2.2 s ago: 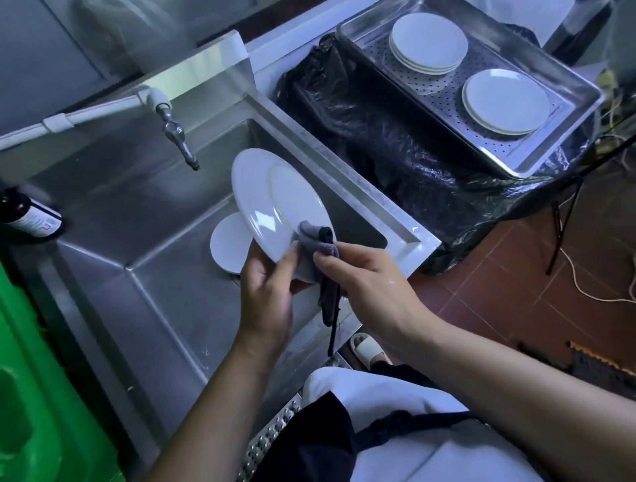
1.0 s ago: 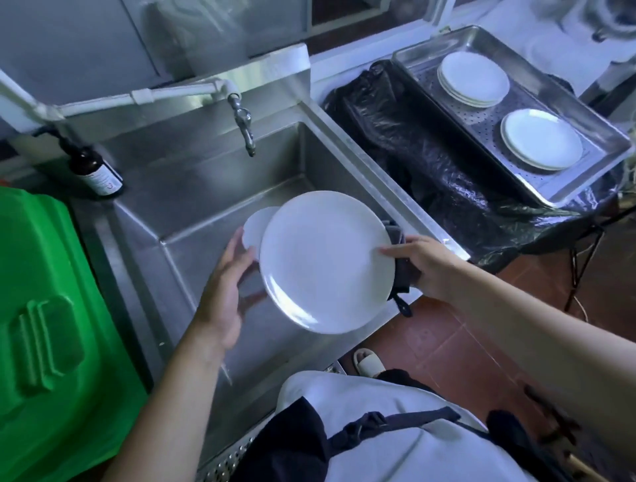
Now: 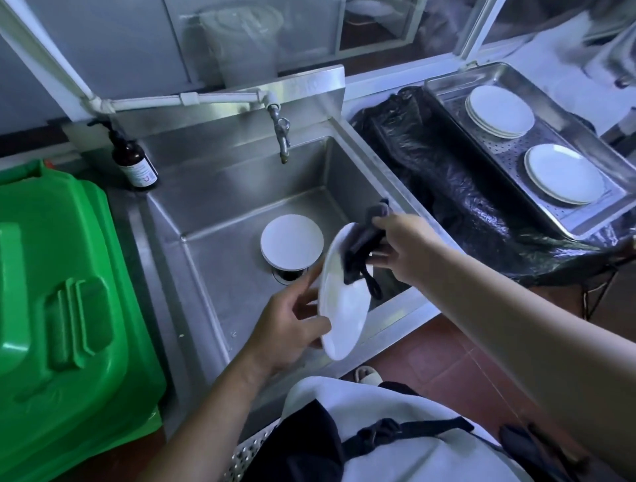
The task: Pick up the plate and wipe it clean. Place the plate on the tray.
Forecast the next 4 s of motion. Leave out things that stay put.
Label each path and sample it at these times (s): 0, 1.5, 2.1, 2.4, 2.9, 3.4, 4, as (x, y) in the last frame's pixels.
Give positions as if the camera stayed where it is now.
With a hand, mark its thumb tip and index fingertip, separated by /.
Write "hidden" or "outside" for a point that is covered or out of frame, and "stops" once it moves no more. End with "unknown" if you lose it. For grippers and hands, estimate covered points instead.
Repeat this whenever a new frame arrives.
white round plate: (345, 291) (333, 255) (328, 246) (323, 244) (339, 275) (380, 266) (558, 244)
dark gray cloth: (363, 246) (320, 271) (375, 232) (336, 297) (462, 288) (436, 294) (433, 300)
left hand: (326, 325)/(335, 259) (289, 279)/(297, 244) (303, 284)/(300, 232) (312, 285)/(299, 236) (322, 295)/(318, 258) (366, 281)/(361, 247) (542, 241)/(533, 225)
right hand: (371, 224)/(362, 226) (346, 304)/(313, 293) (376, 264)/(356, 237) (351, 306)/(327, 286) (455, 284)/(441, 269) (441, 326)/(433, 293) outside/(625, 225)

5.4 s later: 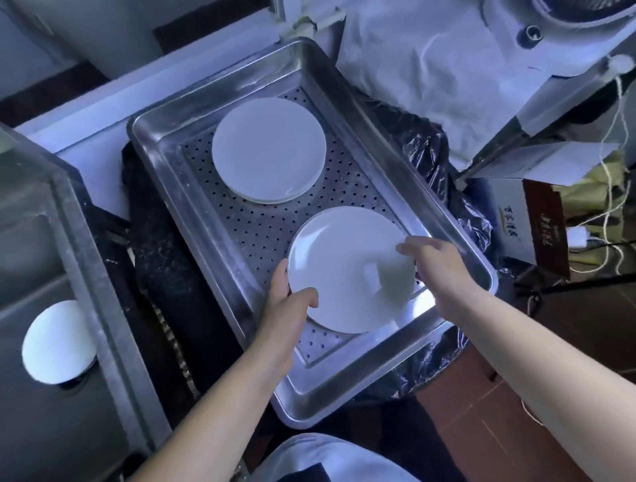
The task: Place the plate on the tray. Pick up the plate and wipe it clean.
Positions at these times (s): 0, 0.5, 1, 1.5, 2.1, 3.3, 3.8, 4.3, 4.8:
white round plate: (61, 342) (61, 342) (61, 342) (61, 342) (61, 342) (69, 338) (71, 336) (36, 340) outside
left hand: (314, 306)/(313, 257) (339, 289)/(318, 268) (312, 305)/(263, 278) outside outside (4, 366)/(15, 357) (4, 362)/(23, 350) outside outside
right hand: (397, 245)/(396, 247) (393, 273)/(405, 233) (371, 288)/(370, 238) outside outside (61, 332)/(85, 324) (66, 320)/(74, 328) (56, 336)/(61, 337) outside

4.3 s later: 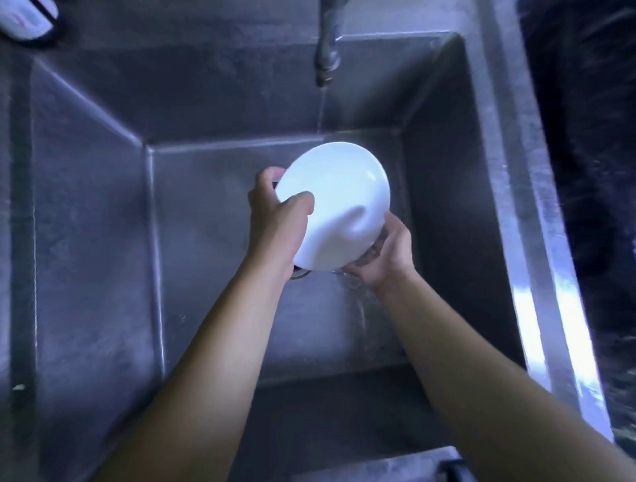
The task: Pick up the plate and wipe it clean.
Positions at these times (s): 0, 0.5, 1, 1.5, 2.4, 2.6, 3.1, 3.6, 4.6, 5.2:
dark gray cloth: (453, 472) (453, 472) (453, 472) (453, 472) (453, 472) (453, 472) (453, 472) (453, 472) (509, 475) outside
white round plate: (333, 206) (462, 277) hidden hidden (379, 436) outside (327, 463) (289, 391) (377, 446) outside
left hand: (310, 206)/(294, 174) (491, 311)/(409, 166) unknown
right hand: (380, 217)/(363, 217) (556, 266)/(508, 265) unknown

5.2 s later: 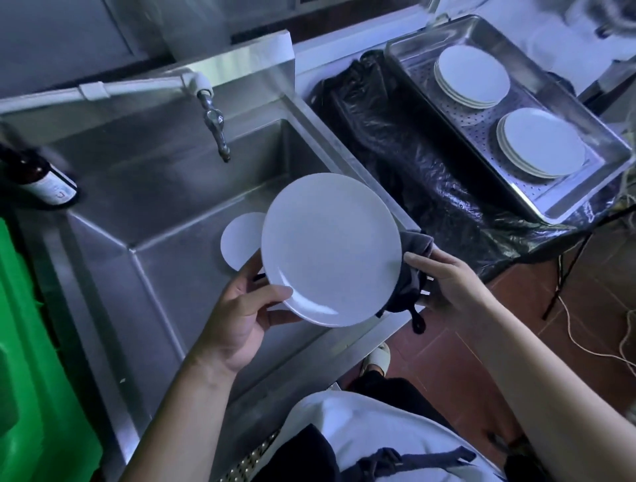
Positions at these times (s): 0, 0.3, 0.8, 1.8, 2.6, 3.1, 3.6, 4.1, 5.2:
dark gray cloth: (409, 273) (408, 281) (409, 239) (425, 120) (452, 238) (457, 204) (454, 214) (448, 224) (413, 210)
white round plate: (331, 249) (335, 258) (339, 224) (452, 141) (445, 182) (419, 174) (398, 185) (385, 215) (386, 172)
left hand: (289, 295)/(289, 249) (281, 277)/(287, 242) (310, 248)/(303, 196) (432, 218)/(426, 117) (425, 232)/(395, 170) (396, 234)/(365, 162) (391, 231)/(359, 177) (428, 315)/(359, 257) (390, 302)/(379, 244)
right hand: (402, 263)/(397, 252) (391, 276)/(390, 256) (391, 230)/(386, 219) (429, 166)/(414, 89) (448, 270)/(434, 248) (459, 222)/(440, 217) (439, 207)/(434, 187) (430, 219)/(428, 197) (423, 255)/(395, 235)

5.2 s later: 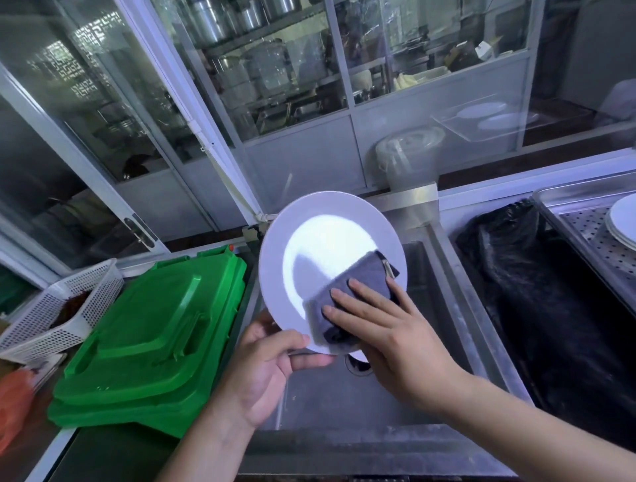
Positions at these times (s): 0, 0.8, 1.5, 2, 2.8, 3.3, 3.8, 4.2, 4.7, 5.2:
dark gray cloth: (351, 300) (326, 319) (389, 239) (400, 321) (367, 243) (375, 333) (436, 358) (393, 353) (386, 339) (382, 361)
white round plate: (332, 271) (366, 290) (347, 289) (336, 274) (389, 283) (387, 300) (393, 326) (360, 329) (334, 330) (325, 353)
left hand: (308, 343)/(315, 308) (316, 371)/(323, 318) (317, 376)/(324, 332) (314, 353)/(317, 315) (367, 362)/(373, 323) (352, 331)/(363, 320) (365, 352)/(377, 340) (334, 334)/(353, 336) (283, 326)/(302, 322) (287, 340)/(311, 323)
right hand: (363, 338)/(332, 309) (325, 374)/(295, 315) (375, 281)/(357, 233) (388, 374)/(368, 317) (357, 288)/(339, 253) (376, 377)/(352, 338) (447, 390)/(416, 356) (403, 363)/(384, 362) (368, 326)/(370, 313) (365, 347)/(375, 338)

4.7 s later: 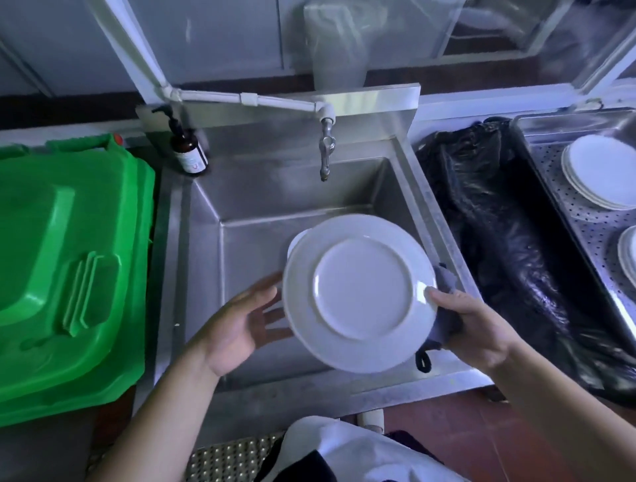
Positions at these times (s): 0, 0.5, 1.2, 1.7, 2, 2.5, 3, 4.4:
dark gray cloth: (442, 308) (422, 326) (346, 265) (281, 269) (302, 306) (359, 340) (405, 313) (427, 300)
white round plate: (360, 292) (345, 319) (314, 299) (296, 260) (304, 269) (310, 289) (314, 293) (393, 236)
left hand: (285, 292)/(294, 274) (293, 309)/(318, 280) (303, 341)/(318, 288) (293, 310)/(298, 253) (279, 284)/(295, 254) (261, 296)/(277, 259) (284, 315)/(295, 276) (361, 274)/(373, 227)
right hand: (419, 293)/(406, 270) (405, 314)/(394, 292) (346, 240)/(336, 256) (283, 307)/(263, 260) (303, 347)/(277, 311) (364, 374)/(338, 345) (410, 306)/(402, 281) (425, 302)/(413, 281)

